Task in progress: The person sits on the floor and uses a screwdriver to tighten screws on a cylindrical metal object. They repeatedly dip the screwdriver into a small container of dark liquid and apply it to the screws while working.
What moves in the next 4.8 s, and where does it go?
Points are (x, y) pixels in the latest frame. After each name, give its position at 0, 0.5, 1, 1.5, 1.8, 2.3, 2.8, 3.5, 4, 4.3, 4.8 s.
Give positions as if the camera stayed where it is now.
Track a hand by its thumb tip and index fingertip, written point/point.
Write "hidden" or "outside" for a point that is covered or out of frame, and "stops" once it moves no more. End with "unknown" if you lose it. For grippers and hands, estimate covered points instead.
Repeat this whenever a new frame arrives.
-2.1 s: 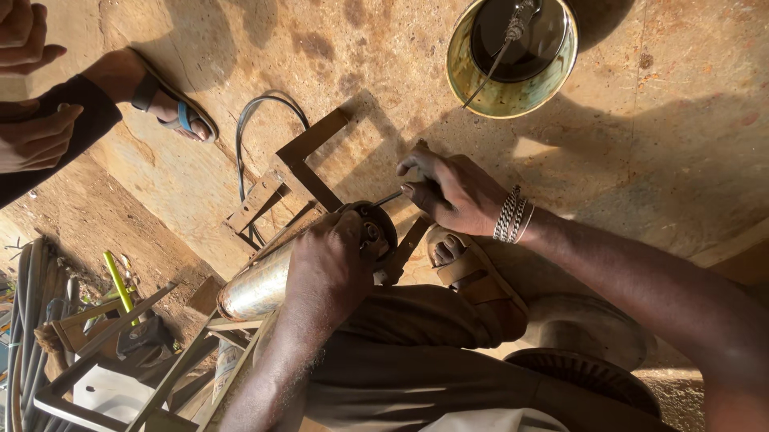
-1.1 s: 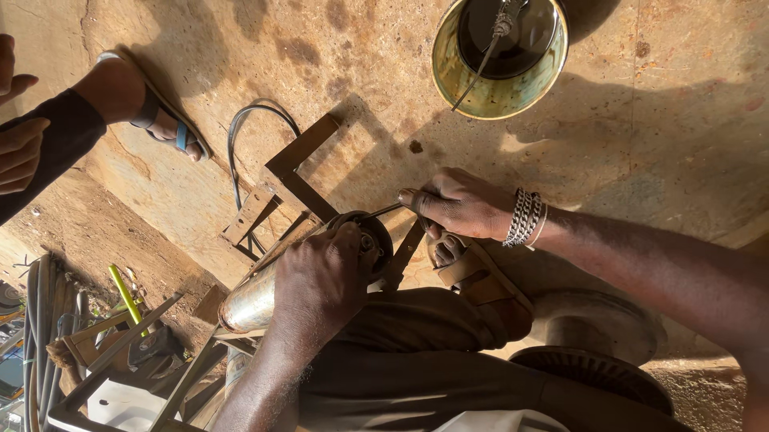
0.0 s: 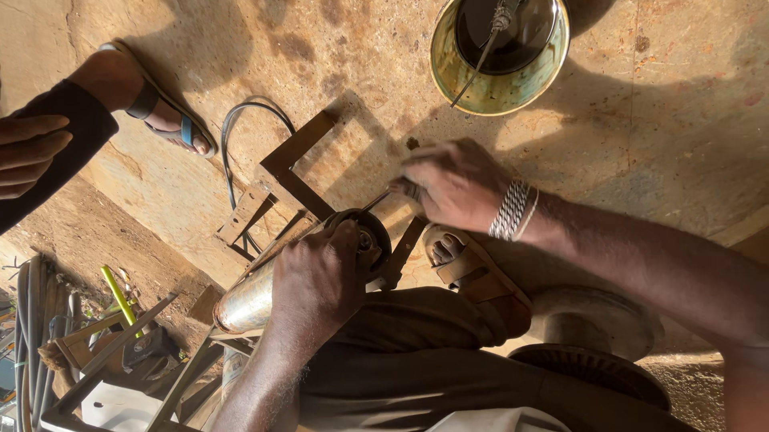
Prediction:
L-shaped metal hex key: (379, 200) (382, 200) (387, 197) (378, 207) (382, 206) (383, 205) (386, 198) (393, 192) (392, 198) (392, 198) (401, 195)
small steel screws: hidden hidden hidden hidden (321, 258) (343, 264) (335, 213) (341, 205) (345, 200) (344, 194) (346, 185)
left hand: (357, 250)/(352, 239) (365, 252)/(351, 236) (362, 247)/(352, 238) (362, 255)/(349, 244) (351, 254)/(335, 236) (364, 257)/(345, 249) (363, 212)/(357, 208) (390, 196)/(393, 187) (374, 206)/(373, 201) (369, 197)/(365, 194) (370, 192)/(372, 173)
right hand: (402, 205)/(406, 192) (395, 203)/(393, 180) (384, 164)/(405, 179) (396, 197)/(427, 201) (391, 193)/(421, 217) (402, 220)/(404, 184) (394, 197)/(389, 161) (395, 184)/(398, 160) (401, 189)/(413, 178) (406, 195)/(418, 184) (409, 214)/(418, 203)

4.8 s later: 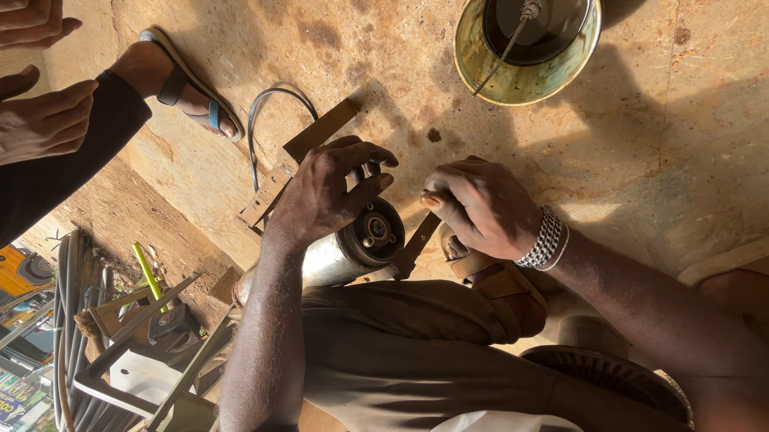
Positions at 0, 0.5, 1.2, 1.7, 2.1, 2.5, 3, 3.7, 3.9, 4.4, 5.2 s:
L-shaped metal hex key: (419, 185) (428, 183) (421, 182) (398, 176) (420, 232) (417, 223) (414, 212) (412, 215) (412, 215) (387, 310) (417, 208)
small steel screws: (365, 172) (365, 180) (365, 189) hidden hidden hidden hidden hidden hidden hidden hidden
left hand: (389, 179)/(391, 161) (387, 188)/(384, 195) (388, 193)/(383, 195) (375, 180)/(372, 178) (373, 174)/(367, 176) (358, 173)/(352, 167) (357, 167)/(348, 160) (360, 169)/(350, 167) (358, 168)/(349, 164) (360, 170)/(351, 163) (367, 175)/(357, 174)
right hand: (427, 204)/(436, 194) (417, 233)/(402, 224) (426, 238)/(415, 228) (421, 236)/(410, 231) (425, 250)/(423, 216) (355, 219)/(351, 172) (404, 184)/(402, 177) (374, 237)/(387, 213) (375, 176)/(381, 167) (422, 324)/(448, 311) (425, 221)/(427, 203)

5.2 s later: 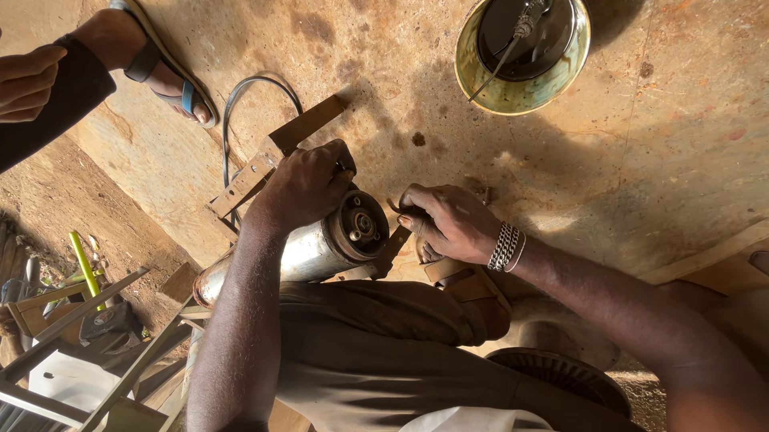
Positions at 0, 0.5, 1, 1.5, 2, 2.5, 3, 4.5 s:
L-shaped metal hex key: (396, 209) (392, 223) (382, 181) (366, 173) (416, 270) (407, 189) (389, 178) (392, 209)
right hand: (404, 222)/(407, 205) (407, 237)/(394, 224) (405, 244)/(391, 236) (395, 219)/(385, 208) (390, 234)/(404, 241) (406, 237)/(393, 230) (405, 232)/(389, 226) (404, 217)/(399, 204)

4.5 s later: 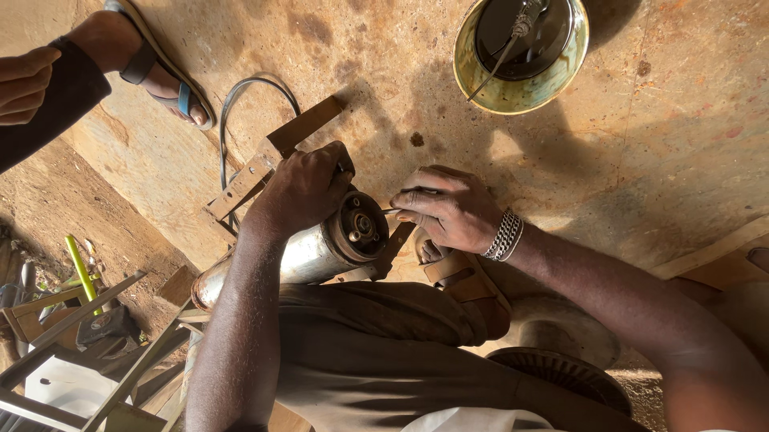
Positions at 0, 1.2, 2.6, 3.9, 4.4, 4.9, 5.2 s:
L-shaped metal hex key: (392, 210) (379, 233) (372, 208) (365, 233) (371, 194) (382, 159) (375, 175)
right hand: (403, 217)/(398, 205) (384, 256)/(388, 208) (343, 156)/(352, 149) (383, 245)/(386, 230) (392, 202)/(382, 189) (392, 202)/(375, 199) (388, 192)/(373, 197)

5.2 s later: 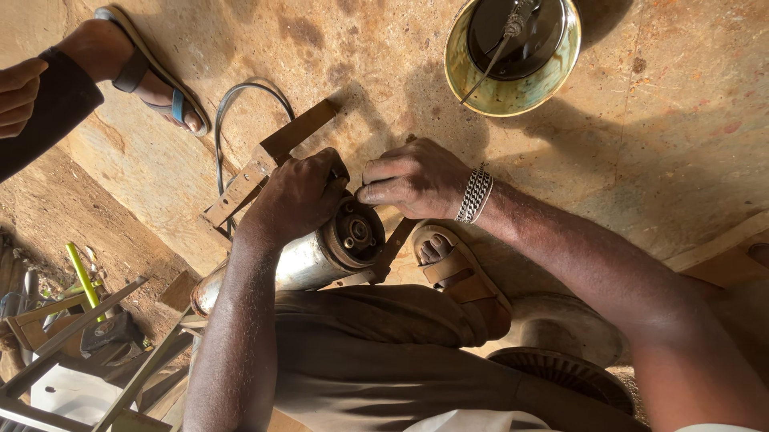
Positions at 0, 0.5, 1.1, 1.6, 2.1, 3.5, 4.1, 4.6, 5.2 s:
L-shaped metal hex key: (371, 179) (358, 211) (390, 234) (373, 195) (359, 172) (371, 234) (367, 170) (375, 194) (362, 239)
right hand: (385, 195)/(370, 201) (352, 273)/(335, 252) (394, 256)/(409, 245) (368, 176)/(372, 169) (348, 189)/(336, 151) (368, 292)/(361, 250) (345, 125)/(365, 134) (387, 201)/(387, 188) (374, 244)/(372, 233)

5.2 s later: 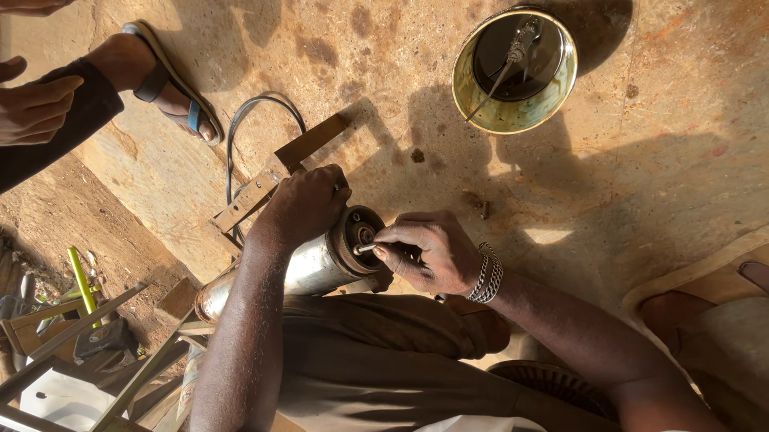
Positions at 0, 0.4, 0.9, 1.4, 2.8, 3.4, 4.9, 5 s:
L-shaped metal hex key: (368, 247) (368, 249) (404, 235) (375, 169) (434, 157) (388, 165) (376, 170) (395, 202)
left hand: (347, 190)/(336, 192) (364, 220)/(365, 215) (384, 257)/(380, 237) (399, 217)/(391, 191) (413, 184)/(392, 153) (410, 192)/(396, 166) (398, 200)/(389, 179) (397, 198)/(387, 178)
right hand: (379, 252)/(378, 241) (376, 258)/(380, 248) (421, 232)/(423, 213) (374, 160)/(358, 118) (443, 179)/(440, 157) (390, 139)/(375, 112) (392, 184)/(384, 108) (409, 188)/(385, 118)

